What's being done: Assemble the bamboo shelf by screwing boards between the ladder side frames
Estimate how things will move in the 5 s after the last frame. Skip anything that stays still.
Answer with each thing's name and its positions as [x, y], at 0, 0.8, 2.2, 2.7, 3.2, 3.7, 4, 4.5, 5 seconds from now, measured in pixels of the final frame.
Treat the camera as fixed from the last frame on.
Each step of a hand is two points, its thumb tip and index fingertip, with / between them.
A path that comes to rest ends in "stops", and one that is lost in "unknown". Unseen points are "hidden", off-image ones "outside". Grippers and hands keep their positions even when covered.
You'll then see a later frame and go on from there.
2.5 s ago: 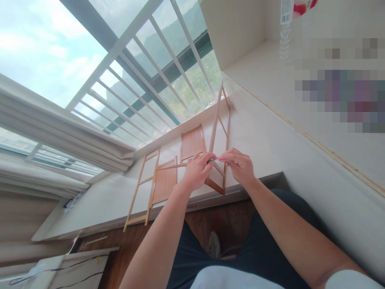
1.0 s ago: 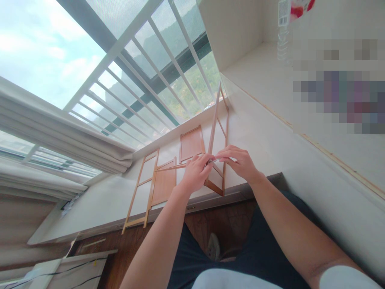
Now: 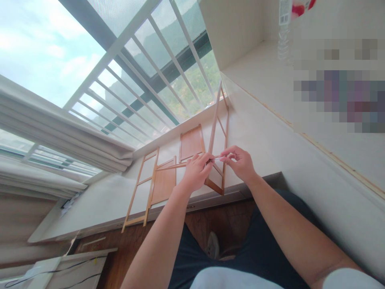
right hand: [219, 158]/[221, 155] [219, 159]/[222, 157] [220, 159]/[223, 159] [220, 159]/[222, 161] [219, 160]/[222, 161] [219, 160]/[222, 162] [219, 160]/[223, 163] stops

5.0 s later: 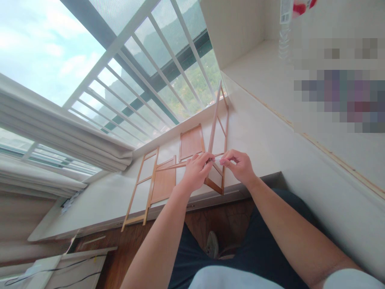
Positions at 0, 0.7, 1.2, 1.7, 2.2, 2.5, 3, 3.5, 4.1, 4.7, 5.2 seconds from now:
right hand: [219, 160]/[224, 165] [220, 160]/[226, 167] [219, 160]/[223, 165] [224, 156]/[224, 160] [223, 159]/[221, 160] [221, 159]/[219, 161] [221, 158]/[218, 161] [221, 158]/[218, 160] [218, 163]/[215, 163] [220, 160]/[217, 160] [218, 160]/[215, 160]

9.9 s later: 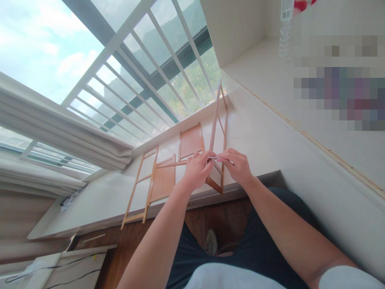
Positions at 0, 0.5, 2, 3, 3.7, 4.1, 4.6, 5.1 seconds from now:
right hand: [219, 159]/[215, 160] [222, 158]/[215, 155] [219, 158]/[219, 160] [219, 157]/[215, 160] [217, 159]/[213, 158] [221, 158]/[216, 159] [220, 157]/[220, 167] [218, 157]/[219, 171]

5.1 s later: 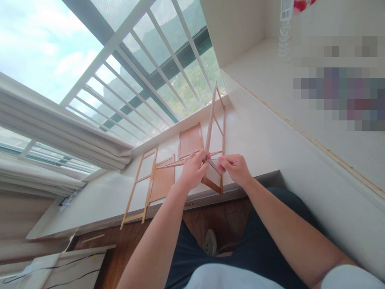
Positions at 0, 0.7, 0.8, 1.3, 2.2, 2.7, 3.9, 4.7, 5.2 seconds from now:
small metal screwdriver: [221, 161] [222, 160] [225, 159] [232, 152] [222, 159] stops
right hand: [217, 157]/[218, 171] [220, 156]/[219, 168] [220, 158]/[222, 168] [233, 151]/[229, 157] [224, 158]/[218, 161] [225, 158]/[217, 162] [219, 160]/[221, 175] [219, 157]/[216, 161] [219, 159]/[214, 159]

